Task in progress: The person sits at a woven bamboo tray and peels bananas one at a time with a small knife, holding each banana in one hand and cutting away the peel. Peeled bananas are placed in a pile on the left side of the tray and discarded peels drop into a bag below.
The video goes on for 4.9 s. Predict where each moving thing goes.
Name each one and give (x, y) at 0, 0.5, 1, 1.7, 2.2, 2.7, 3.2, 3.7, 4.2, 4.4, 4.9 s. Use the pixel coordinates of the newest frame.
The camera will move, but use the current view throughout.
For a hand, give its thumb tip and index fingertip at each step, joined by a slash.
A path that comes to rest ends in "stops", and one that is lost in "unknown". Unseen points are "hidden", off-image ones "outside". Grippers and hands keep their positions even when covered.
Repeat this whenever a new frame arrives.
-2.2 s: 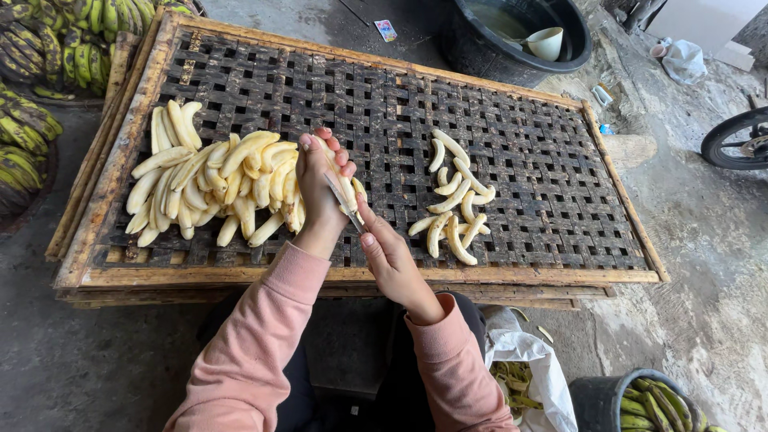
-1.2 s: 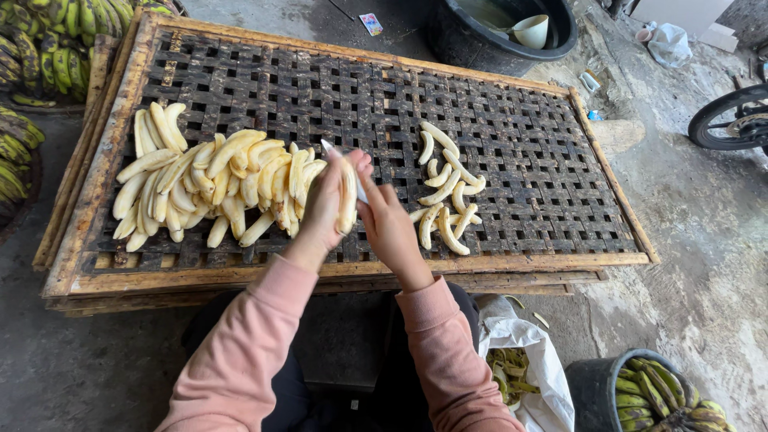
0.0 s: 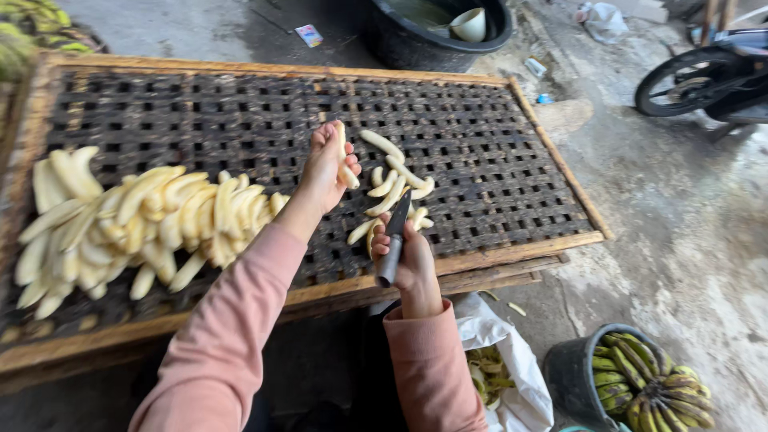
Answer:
small kitchen knife: (394, 238) (271, 240) (269, 223) (281, 193) (436, 192) (430, 194) (387, 202) (287, 226) (269, 246) (269, 244) (274, 210)
peeled banana: (343, 156) (277, 204) (275, 218) (295, 228) hidden hidden hidden hidden hidden hidden hidden
peeled banana: (361, 230) (361, 230) (361, 230) (361, 230) (361, 230) (362, 211) (344, 209) (261, 198) (267, 203) (265, 203) (271, 224)
left hand: (336, 129)/(338, 125) (248, 163)/(267, 165) (231, 166)/(257, 169) (281, 188)/(299, 184) (340, 210)/(325, 180) (347, 216)/(350, 200) (334, 198)/(332, 200) (248, 165)/(265, 158) (260, 167)/(282, 167) (261, 168)/(278, 166) (275, 170)/(292, 176)
right hand: (417, 209)/(383, 202) (294, 263)/(290, 220) (296, 254)/(290, 213) (309, 231)/(298, 196) (426, 213)/(459, 179) (424, 219)/(454, 186) (361, 205)/(363, 197) (295, 254)/(298, 208) (291, 265)/(279, 222) (292, 263)/(280, 222) (304, 242)/(299, 203)

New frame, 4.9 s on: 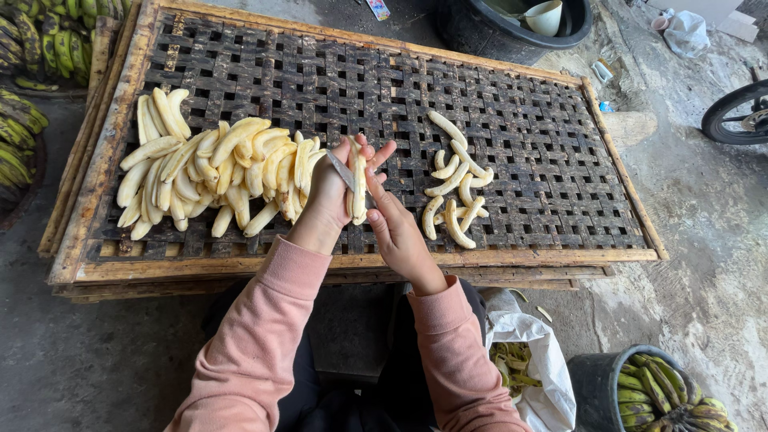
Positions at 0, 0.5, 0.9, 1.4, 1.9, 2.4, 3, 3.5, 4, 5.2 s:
small kitchen knife: (346, 175) (357, 147) (465, 170) (498, 186) (481, 179) (462, 172) (466, 180) (539, 327) (369, 205) (365, 187)
peeled banana: (430, 217) (430, 217) (430, 217) (435, 219) (395, 164) (441, 173) (442, 175) (388, 187) (370, 177) (381, 199)
left hand: (347, 137)/(363, 145) (356, 145)/(384, 143) (369, 169)/(356, 142) (414, 228)/(421, 230) (364, 135)/(382, 126) (399, 178)/(429, 145) (407, 184)/(426, 151) (368, 150)/(383, 150) (344, 148)/(366, 140) (356, 157)/(374, 165)
right hand: (369, 211)/(369, 172) (377, 188)/(386, 150) (457, 197)/(498, 160) (488, 209)/(529, 181) (430, 214)/(435, 182) (427, 181)/(435, 174) (436, 185)/(436, 181) (533, 336)/(554, 331) (388, 239)/(390, 194) (386, 224)/(388, 186)

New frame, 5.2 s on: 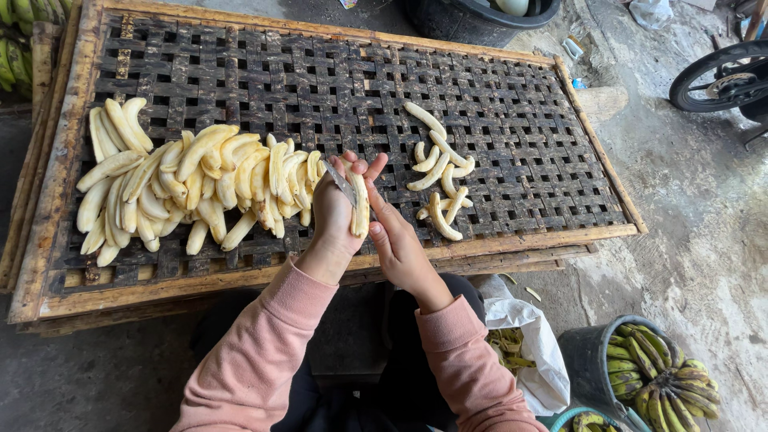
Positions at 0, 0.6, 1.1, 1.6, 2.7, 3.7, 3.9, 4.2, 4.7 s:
small kitchen knife: (344, 187) (342, 155) (488, 173) (518, 188) (347, 213) (349, 168) (344, 153) (416, 151) (512, 184)
peeled banana: (439, 220) (439, 220) (439, 220) (451, 201) (343, 176) (363, 205) (356, 202) (335, 152) hidden
left hand: (332, 156)/(351, 163) (350, 164)/(372, 152) (372, 163)/(369, 146) (442, 203)/(449, 192) (319, 129)/(336, 126) (350, 165)/(361, 161) (344, 159)/(369, 156) (351, 162)/(345, 146) (442, 201)/(440, 196)
right hand: (368, 224)/(368, 184) (371, 206)/(371, 167) (478, 192)/(523, 171) (503, 211)/(537, 196) (363, 246)/(362, 200) (366, 209)/(366, 172) (364, 200)/(368, 160) (421, 185)/(445, 141) (502, 211)/(551, 189)

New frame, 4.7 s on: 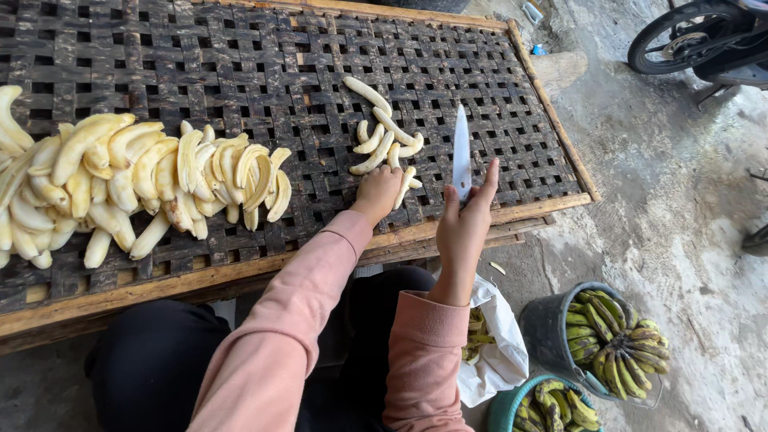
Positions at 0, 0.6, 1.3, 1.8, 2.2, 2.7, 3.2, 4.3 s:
small kitchen knife: (462, 160) (299, 192) (271, 202) (270, 174) (273, 150) (395, 150) (454, 164) (300, 200)
peeled banana: (386, 182) (278, 159) (263, 161) (293, 182) (301, 194) hidden hidden hidden
peeled banana: (376, 156) (376, 156) (376, 156) (376, 156) (376, 156) (376, 156) (373, 158) (276, 172)
left hand: (398, 181)/(396, 175) (248, 117)/(275, 115) (212, 120)/(254, 117) (258, 135)/(287, 140) (280, 146)/(304, 144) (266, 143)/(251, 120) (389, 146)/(388, 132) (253, 133)/(268, 131)
right hand: (453, 188)/(501, 163) (323, 224)/(322, 177) (296, 231)/(288, 188) (302, 213)/(297, 172) (305, 196)/(296, 160) (391, 175)/(423, 138) (446, 190)/(479, 165) (296, 221)/(306, 169)

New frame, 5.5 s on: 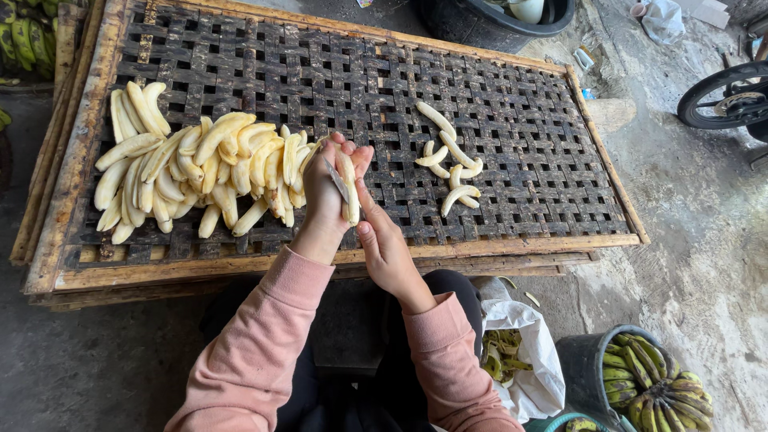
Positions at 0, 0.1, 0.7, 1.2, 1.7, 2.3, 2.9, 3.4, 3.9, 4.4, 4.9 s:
small kitchen knife: (341, 187) (341, 180) (340, 170) (397, 154) (547, 199) (512, 180) (352, 218) (342, 227) (334, 232) (394, 195) (342, 230)
peeled banana: (349, 190) (353, 195) (353, 203) (353, 151) hidden hidden hidden hidden hidden hidden hidden
large peeled banana: (437, 119) (437, 119) (437, 119) (437, 119) (439, 120) (437, 100) (348, 164) (340, 162) (356, 165) (365, 185) (369, 174)
left hand: (328, 141)/(340, 142) (332, 145)/(345, 148) (344, 169)/(354, 157) (364, 156)/(365, 146) (444, 128)/(454, 120) (436, 98)/(437, 86) (326, 121)/(340, 116) (330, 121)/(355, 107) (345, 119)/(374, 108) (364, 134)/(401, 129) (362, 134)/(392, 126)
right hand: (359, 222)/(360, 182) (361, 219)/(362, 179) (362, 209)/(361, 171) (397, 182)/(421, 137) (524, 223)/(584, 211) (494, 214)/(532, 188) (370, 243)/(373, 196) (358, 250)/(368, 195) (352, 255)/(354, 206) (393, 226)/(396, 186) (364, 254)/(362, 209)

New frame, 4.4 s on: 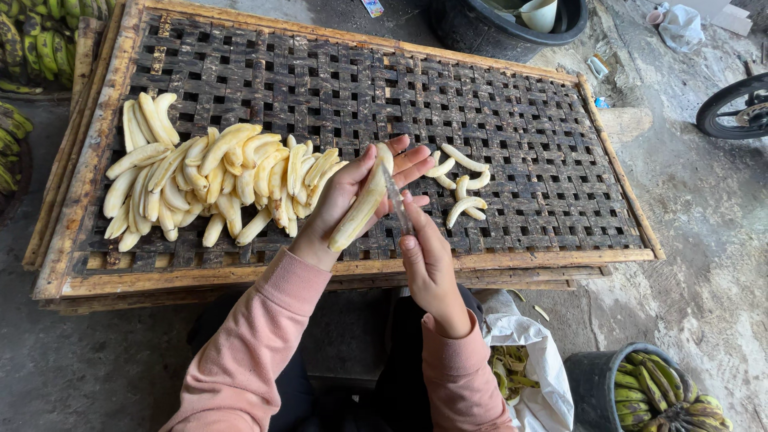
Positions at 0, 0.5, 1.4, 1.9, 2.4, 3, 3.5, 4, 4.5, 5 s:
small kitchen knife: (397, 206) (344, 241) (538, 288) (529, 392) (517, 395) (506, 342) (359, 252) (358, 255) (359, 234) (361, 221)
large peeled banana: (366, 199) (370, 188) (388, 209) (493, 306) (467, 313) (423, 240) (354, 211) (353, 217) (369, 248) (372, 265)
left hand: (368, 145)/(406, 141) (366, 145)/(398, 137) (391, 164)/(409, 160) (496, 274)/(503, 277) (469, 282)/(478, 283) (416, 200)/(425, 195) (332, 158)/(347, 155) (325, 162)/(340, 164) (350, 186)/(367, 196) (362, 213)/(372, 213)
right hand: (396, 238)/(400, 198) (367, 266)/(365, 220) (541, 288)/(576, 265) (539, 382)/(554, 371) (526, 383)/(544, 365) (512, 337)/(537, 317) (373, 285)/(371, 238) (369, 285)/(369, 240) (374, 272)/(378, 230) (377, 262)/(376, 224)

